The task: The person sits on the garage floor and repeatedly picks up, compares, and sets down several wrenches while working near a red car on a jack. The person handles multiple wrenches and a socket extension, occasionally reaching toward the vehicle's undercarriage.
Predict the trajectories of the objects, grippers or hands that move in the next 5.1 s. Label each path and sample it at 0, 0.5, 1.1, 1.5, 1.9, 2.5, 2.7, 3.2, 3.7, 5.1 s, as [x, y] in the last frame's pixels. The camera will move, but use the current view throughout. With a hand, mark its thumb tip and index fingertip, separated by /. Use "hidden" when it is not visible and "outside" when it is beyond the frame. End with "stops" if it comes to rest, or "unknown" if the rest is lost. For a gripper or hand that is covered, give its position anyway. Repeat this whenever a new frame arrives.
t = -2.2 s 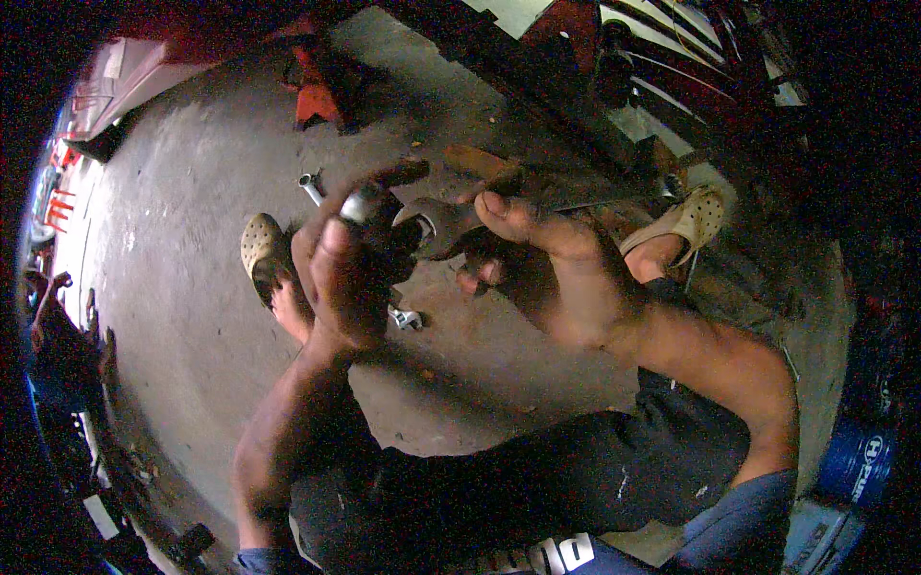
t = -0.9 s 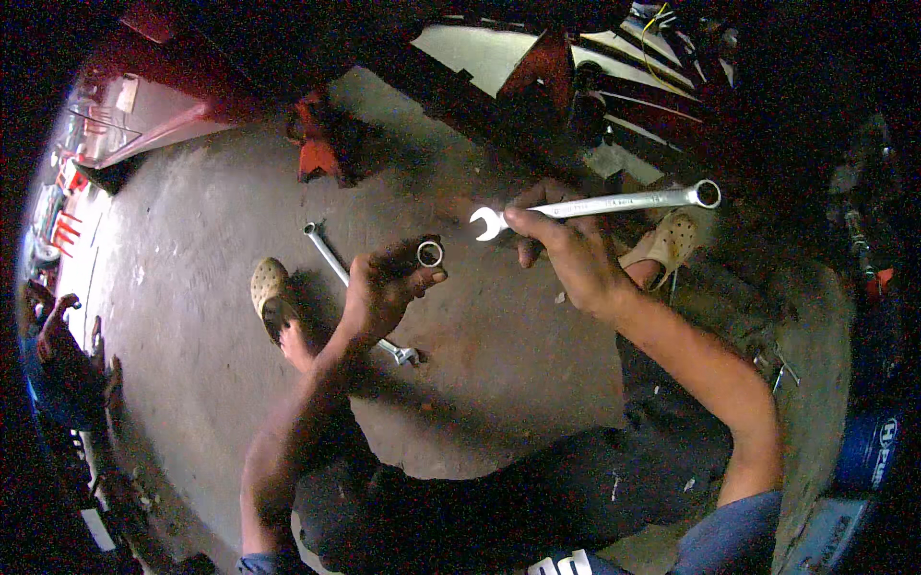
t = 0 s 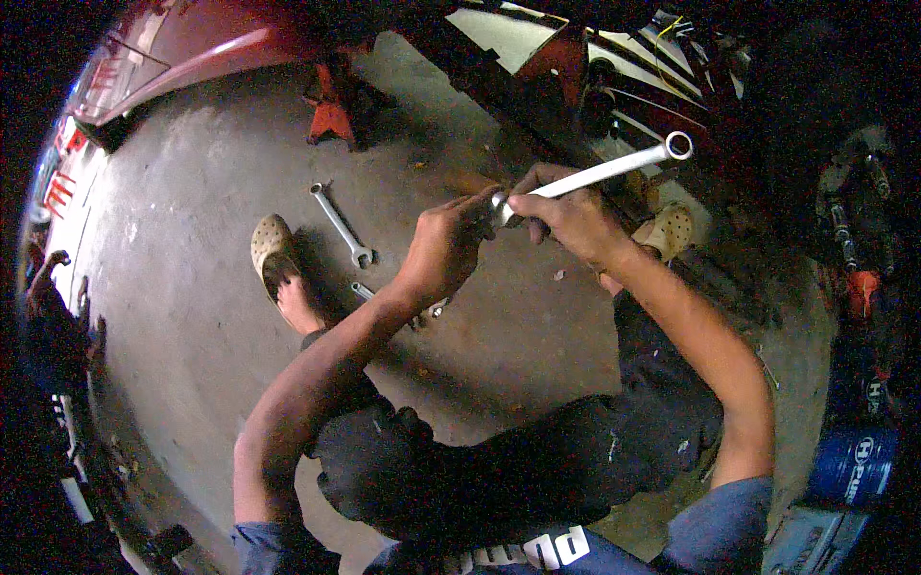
shiny silver combination wrench: [593, 174] [586, 198] [593, 186] [581, 196] [576, 186] [597, 191] [596, 191] [557, 198] [521, 202] [514, 287]
long offset ring wrench: [466, 262] [473, 332] [457, 323] [457, 308] [422, 311] hidden hidden hidden hidden [407, 236]
left hand: [475, 228]/[497, 194] [500, 288]/[512, 267] [491, 264]/[498, 247] [485, 264]/[489, 244] [469, 245]/[474, 228] [501, 268]/[495, 224] [493, 249]/[479, 210] [471, 260]/[445, 221] [423, 260]/[433, 239] [360, 151]/[388, 167]
right hand: [510, 203]/[519, 208] [531, 243]/[535, 247] [527, 222]/[527, 228] [519, 222]/[516, 235] [512, 204]/[502, 219] [526, 209]/[512, 223] [531, 196]/[511, 218] [603, 153]/[576, 188] [578, 204]/[589, 166] [512, 301]/[522, 281]

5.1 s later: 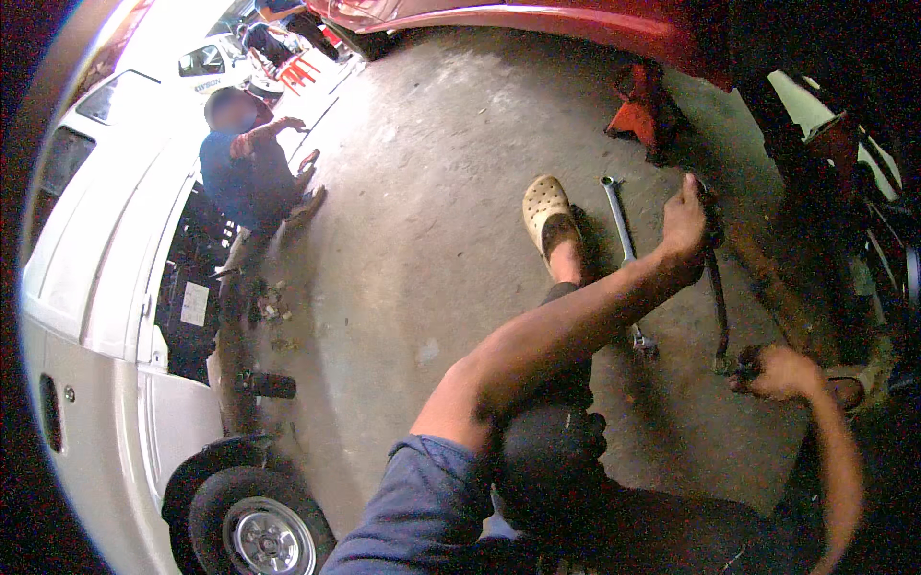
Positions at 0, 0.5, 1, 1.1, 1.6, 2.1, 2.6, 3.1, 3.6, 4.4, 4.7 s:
shiny silver combination wrench: [748, 369] [769, 327] [813, 354] [816, 359] [814, 382] [779, 387] [751, 389] [748, 391] [747, 333] [756, 331] [760, 356]
long offset ring wrench: [717, 285] [699, 361] [648, 419] stops
large matte combination wrench: [622, 226] [622, 226] [622, 226] [622, 226] [622, 226] [622, 226] [616, 217] [647, 213] [703, 202] [723, 223] [741, 225]
left hand: [685, 175]/[702, 202] [704, 299]/[700, 298] [661, 375]/[662, 366] [662, 350]/[662, 340] [595, 262]/[597, 252] [605, 247]/[599, 253] [613, 248]/[609, 249] [651, 240]/[651, 246] [712, 249]/[711, 251] [732, 269]/[727, 274] [744, 265]/[738, 273]
right hand: [743, 382]/[755, 367] [759, 333]/[768, 314] [796, 359]/[802, 339] [794, 360]/[803, 344] [800, 386]/[812, 383] [766, 397]/[766, 398] [743, 391]/[744, 386] [744, 401]/[748, 395] [749, 349]/[751, 336] [758, 340]/[760, 335] [763, 361]/[764, 358]

